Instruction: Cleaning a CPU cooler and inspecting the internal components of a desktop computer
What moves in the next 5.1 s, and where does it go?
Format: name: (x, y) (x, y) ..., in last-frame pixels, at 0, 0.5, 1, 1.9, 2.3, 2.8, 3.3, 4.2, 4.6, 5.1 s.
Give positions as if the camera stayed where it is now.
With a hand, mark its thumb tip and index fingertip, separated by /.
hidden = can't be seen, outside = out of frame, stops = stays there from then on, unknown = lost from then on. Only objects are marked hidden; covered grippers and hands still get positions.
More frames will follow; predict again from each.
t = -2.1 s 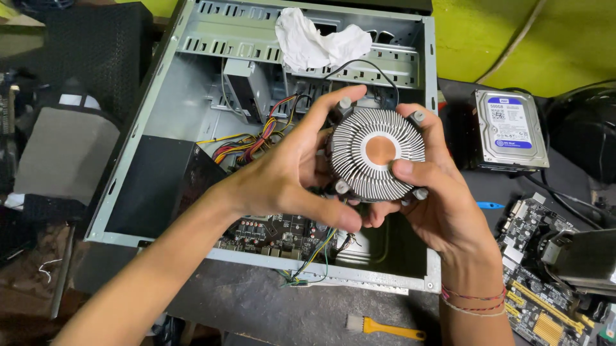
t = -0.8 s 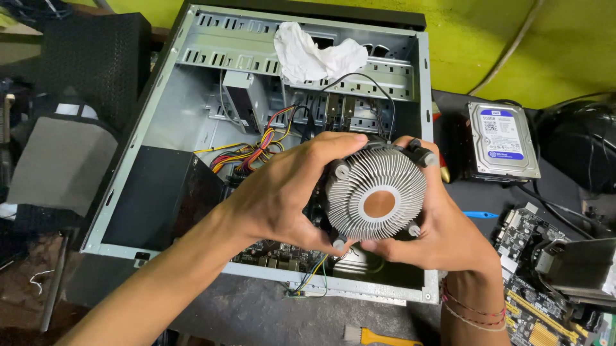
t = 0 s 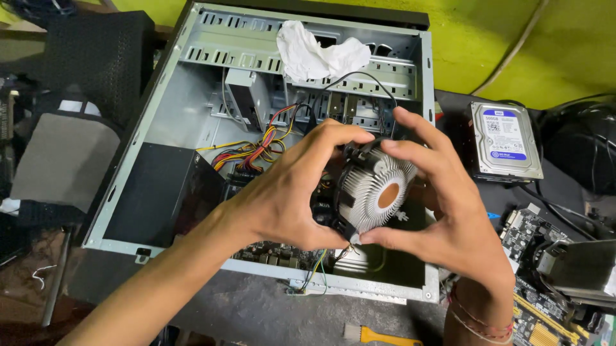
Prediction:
round finned CPU cooler: (375, 188) (380, 176) (384, 178) (348, 153) (349, 160) (356, 165) (356, 174) (360, 172) (375, 170) (375, 172)
left hand: (362, 241)/(367, 138) (367, 199)/(375, 140) (359, 198)/(378, 145) (340, 151)/(347, 119) (361, 187)/(349, 114) (366, 198)/(372, 119) (358, 203)/(375, 135) (371, 204)/(365, 122) (371, 208)/(361, 121) (360, 199)/(365, 137)
right hand: (363, 240)/(383, 145) (364, 230)/(394, 127) (363, 228)/(405, 136) (393, 183)/(393, 144) (392, 184)/(390, 157) (392, 174)/(386, 165) (397, 170)/(387, 180) (379, 188)/(394, 172) (405, 190)/(400, 150) (402, 189)/(395, 148)

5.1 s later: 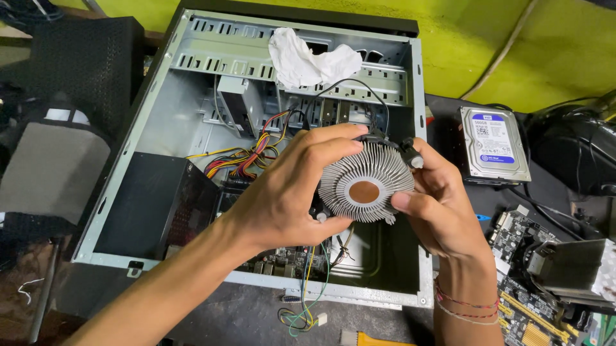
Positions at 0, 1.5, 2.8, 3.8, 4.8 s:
round finned CPU cooler: (366, 181) (340, 185) (340, 179) (346, 182) (351, 185)
left hand: (352, 207)/(355, 147) (351, 188)/(344, 142) (353, 232)/(335, 139) (360, 211)/(346, 153) (340, 166)/(354, 146)
right hand: (393, 197)/(385, 156) (375, 218)/(378, 186) (373, 209)/(375, 183) (367, 215)/(389, 196) (383, 183)/(389, 177)

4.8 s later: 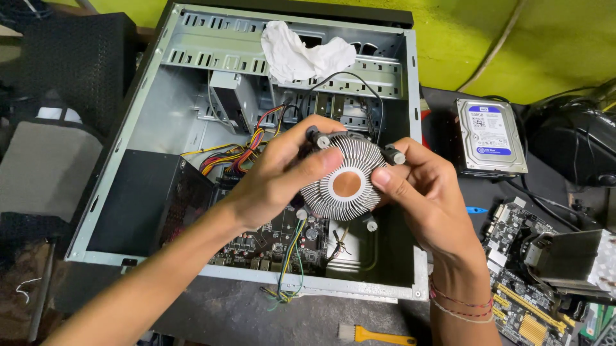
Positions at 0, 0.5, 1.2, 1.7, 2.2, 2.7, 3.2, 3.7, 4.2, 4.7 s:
round finned CPU cooler: (345, 178) (346, 174) (348, 169) (342, 171) (337, 173) (329, 163) (332, 183) (329, 183) (334, 202) (335, 201)
left hand: (332, 158)/(348, 138) (328, 154)/(339, 140) (319, 169)/(334, 134) (297, 160)/(333, 134) (292, 128)/(332, 133) (288, 117)/(316, 126) (313, 123)/(331, 148) (316, 122)/(324, 151) (333, 143)/(322, 167) (333, 140)/(316, 165)
right hand: (377, 175)/(384, 170) (383, 161)/(387, 172) (382, 163)/(380, 143) (378, 171)/(375, 150) (373, 174)/(378, 149) (419, 135)/(402, 159) (366, 176)/(356, 148) (353, 203)/(353, 154) (351, 196)/(365, 168) (355, 197)/(368, 164)

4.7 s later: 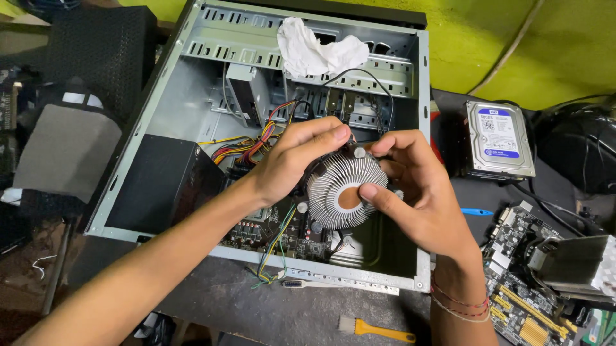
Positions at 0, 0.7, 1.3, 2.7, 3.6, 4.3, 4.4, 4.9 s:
round finned CPU cooler: (345, 190) (400, 243) outside (263, 130) (272, 91) (249, 261) outside outside
crumpled white tissue: (319, 53) (319, 53) (319, 53) (319, 53) (301, 57) (329, 155) (366, 232) outside
left hand: (346, 131)/(328, 155) (409, 256)/(402, 190) outside (244, 130)/(247, 123) (262, 86)/(258, 90) (232, 299)/(254, 190) outside/(225, 285) outside
right hand: (364, 188)/(378, 156) (483, 189)/(463, 205) outside (344, 131)/(342, 118) (309, 64)/(311, 66) (331, 200)/(333, 210) (384, 317)/(382, 307) outside

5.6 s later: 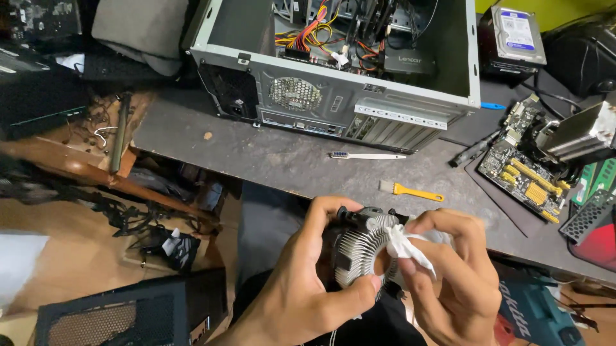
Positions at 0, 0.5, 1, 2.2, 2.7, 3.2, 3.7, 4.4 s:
round finned CPU cooler: (366, 250) (356, 258) (361, 257) (351, 249) (347, 246) (356, 243) (350, 238) (357, 244)
crumpled white tissue: (409, 247) (394, 254) (442, 252) (397, 223) (388, 223) (403, 221) (393, 202) (404, 204)
left hand: (372, 280)/(361, 216) (367, 289)/(358, 224) (365, 283)/(357, 218) (361, 276)/(351, 216) (359, 268)/(358, 217) (365, 269)/(353, 215) (361, 266)/(344, 208) (369, 280)/(350, 215)
right hand: (414, 257)/(402, 246) (404, 268)/(387, 258) (451, 229)/(432, 234) (391, 260)/(389, 258) (384, 266)/(377, 258) (412, 245)/(408, 242) (395, 253)/(389, 248) (396, 253)/(392, 251)

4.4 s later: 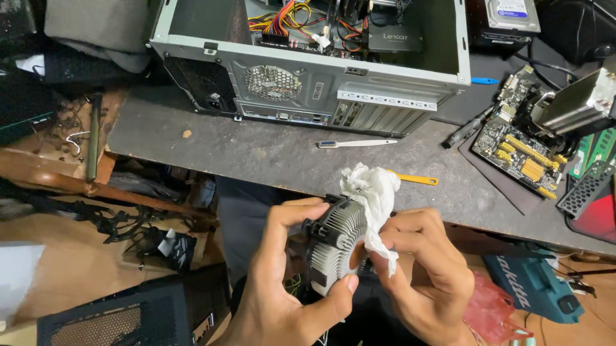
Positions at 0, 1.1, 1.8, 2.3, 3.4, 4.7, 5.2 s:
round finned CPU cooler: (336, 244) (324, 211) (351, 234) (349, 233) (361, 244) (351, 226) (349, 231)
crumpled white tissue: (375, 204) (416, 204) (383, 246) (384, 234) (396, 231) (391, 261) (381, 247)
left hand: (349, 282)/(326, 213) (334, 244)/(293, 190) (367, 270)/(321, 212) (367, 270)/(320, 214) (377, 276)/(327, 225) (370, 265)/(321, 201) (372, 269)/(316, 213)
right hand: (379, 250)/(375, 247) (418, 219)/(436, 216) (381, 232)/(394, 229) (380, 247)/(378, 230) (393, 249)/(395, 244) (417, 228)/(412, 226) (383, 236)/(382, 225)

